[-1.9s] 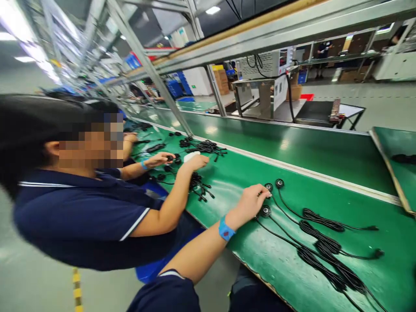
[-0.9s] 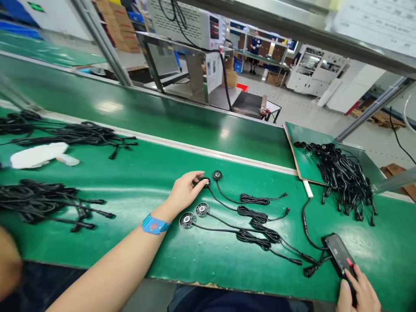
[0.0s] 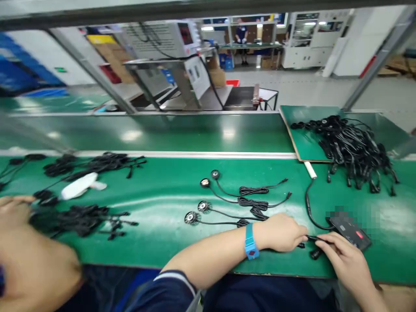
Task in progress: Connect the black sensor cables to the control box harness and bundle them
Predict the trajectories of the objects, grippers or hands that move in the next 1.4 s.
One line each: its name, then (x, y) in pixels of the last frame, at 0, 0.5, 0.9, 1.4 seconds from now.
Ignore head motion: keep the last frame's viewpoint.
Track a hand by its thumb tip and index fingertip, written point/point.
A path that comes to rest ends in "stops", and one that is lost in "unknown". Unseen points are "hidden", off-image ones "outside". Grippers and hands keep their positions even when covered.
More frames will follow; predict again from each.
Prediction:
black sensor cable with round head: (252, 203) (252, 203) (256, 205) (269, 210)
black sensor cable with round head: (259, 214) (254, 214) (249, 215) (249, 215)
black control box harness lead: (318, 240) (337, 242) (332, 236) (332, 238)
left hand: (307, 243)/(298, 238) (304, 239)/(289, 235) (296, 211)/(298, 205) (315, 233)/(312, 232)
right hand: (319, 244)/(319, 241) (333, 240)/(326, 237) (326, 237)/(320, 230) (328, 240)/(322, 231)

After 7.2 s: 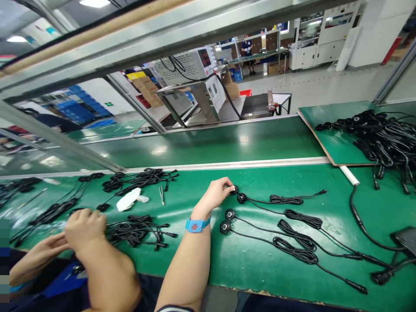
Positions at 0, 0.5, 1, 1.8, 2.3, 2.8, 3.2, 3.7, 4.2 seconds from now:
black sensor cable with round head: (286, 200) (286, 200) (286, 200) (286, 200) (286, 200) (316, 199) (319, 201) (320, 203) (308, 201)
black sensor cable with round head: (303, 218) (303, 218) (303, 218) (289, 217) (288, 216) (282, 214) stops
small cream and black block: (233, 188) (236, 190) (251, 185) stops
black control box harness lead: (380, 263) (380, 263) (380, 263) (363, 260) (375, 249) (379, 246) (370, 245) (369, 247) (376, 247)
left hand: (235, 188)/(232, 190) (238, 189)/(232, 188) (236, 184)/(234, 179) (348, 251)/(327, 246) (343, 228)/(332, 215) (350, 226)/(347, 224) (361, 239)/(356, 238) (366, 241)/(355, 244) (332, 221)/(323, 203)

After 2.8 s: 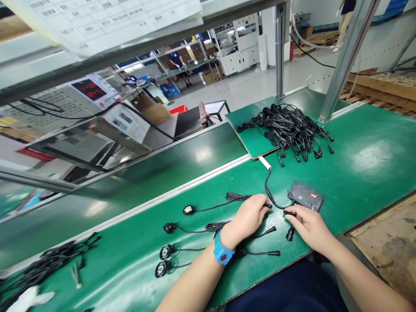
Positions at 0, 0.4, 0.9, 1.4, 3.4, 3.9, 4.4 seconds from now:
black sensor cable with round head: (238, 198) (240, 198) (240, 201) (231, 203) (243, 200) stops
left hand: (268, 207)/(267, 207) (275, 215)/(275, 215) (277, 215)/(273, 221) (254, 210)/(246, 197) (197, 205)/(192, 201) (192, 203)/(187, 203) (187, 203)/(187, 206)

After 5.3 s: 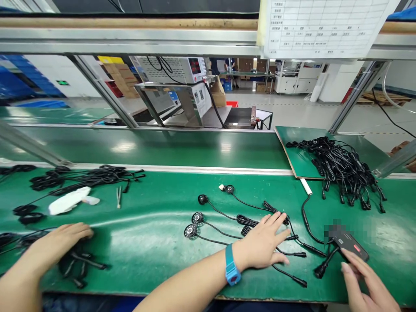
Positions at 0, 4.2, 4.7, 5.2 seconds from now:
black sensor cable with round head: (273, 210) (276, 248) (275, 249) (298, 255)
black sensor cable with round head: (248, 222) (267, 245) (264, 246) (299, 260)
black sensor cable with round head: (248, 231) (269, 257) (267, 256) (295, 261)
black sensor cable with round head: hidden (266, 264) (264, 262) (287, 261)
right hand: (341, 266)/(343, 254) (287, 285)/(287, 267) (284, 289)/(278, 248) (303, 280)/(292, 265)

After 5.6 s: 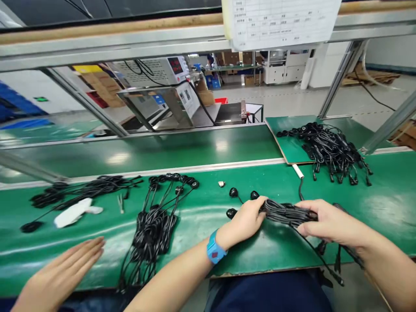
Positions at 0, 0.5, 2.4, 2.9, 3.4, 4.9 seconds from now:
black sensor cable with round head: (283, 209) (308, 196) hidden outside hidden outside
black sensor cable with round head: (283, 212) (272, 180) (266, 185) (263, 188) hidden outside
black sensor cable with round head: (283, 216) (269, 183) (262, 190) (262, 192) hidden (260, 189)
black sensor cable with round head: (283, 219) (267, 185) (253, 184) (252, 186) hidden (251, 185)
left hand: (264, 213)/(269, 202) (275, 190)/(277, 197) (260, 192)/(268, 197) (262, 197)/(265, 198) (268, 198)/(266, 200) (266, 197)/(269, 199)
right hand: (299, 226)/(291, 219) (318, 187)/(308, 188) unknown

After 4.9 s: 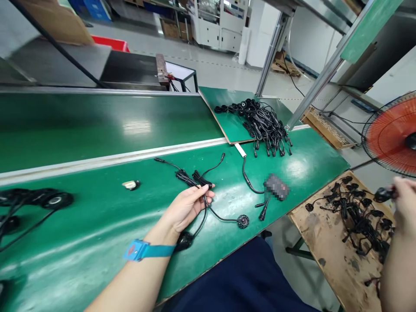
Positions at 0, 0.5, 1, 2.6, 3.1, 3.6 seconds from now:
black sensor cable with round head: (396, 192) (323, 208) (309, 208) (309, 208) hidden hidden
black sensor cable with round head: (200, 180) (204, 180) (202, 181) (340, 224) hidden hidden
left hand: (209, 187)/(213, 188) (208, 185)/(215, 187) (208, 185)/(214, 187) (206, 188)/(213, 186) (204, 181)/(216, 185) (208, 180)/(226, 174)
right hand: (375, 183)/(378, 183) (310, 207)/(314, 213) (264, 212)/(262, 205) (318, 210)/(321, 213) unknown

